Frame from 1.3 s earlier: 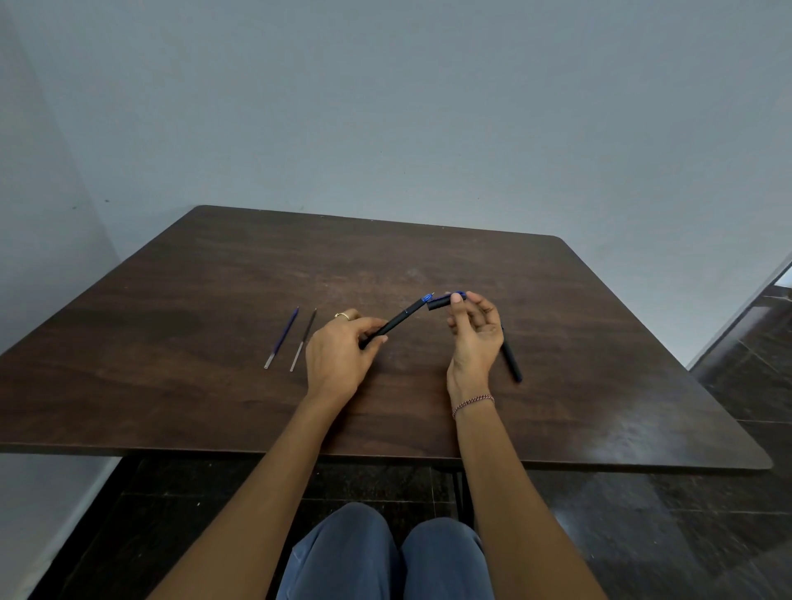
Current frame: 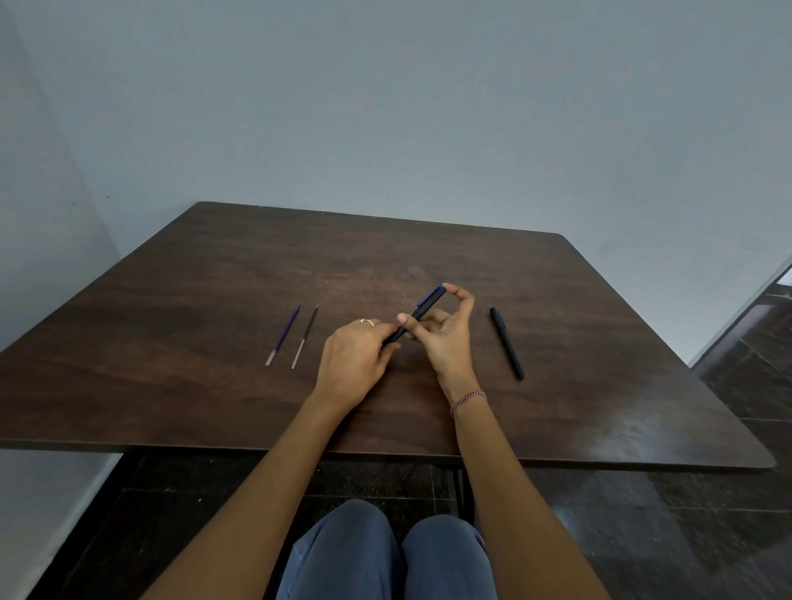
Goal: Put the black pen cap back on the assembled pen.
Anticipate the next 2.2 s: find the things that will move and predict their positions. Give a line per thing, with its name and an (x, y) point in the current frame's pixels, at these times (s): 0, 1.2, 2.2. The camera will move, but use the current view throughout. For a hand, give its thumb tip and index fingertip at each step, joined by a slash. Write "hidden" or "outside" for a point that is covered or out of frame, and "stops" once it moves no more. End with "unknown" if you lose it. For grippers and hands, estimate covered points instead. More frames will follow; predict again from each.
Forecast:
black pen with blue tip: (407, 323) (467, 323) (495, 342)
black pen cap with blue clip: (431, 301) (478, 291) (488, 317)
left hand: (394, 343)/(393, 332) (469, 370)/(443, 309) (520, 374)/(464, 291)
right hand: (399, 318)/(441, 290) (509, 267)/(480, 279) (504, 285)/(505, 295)

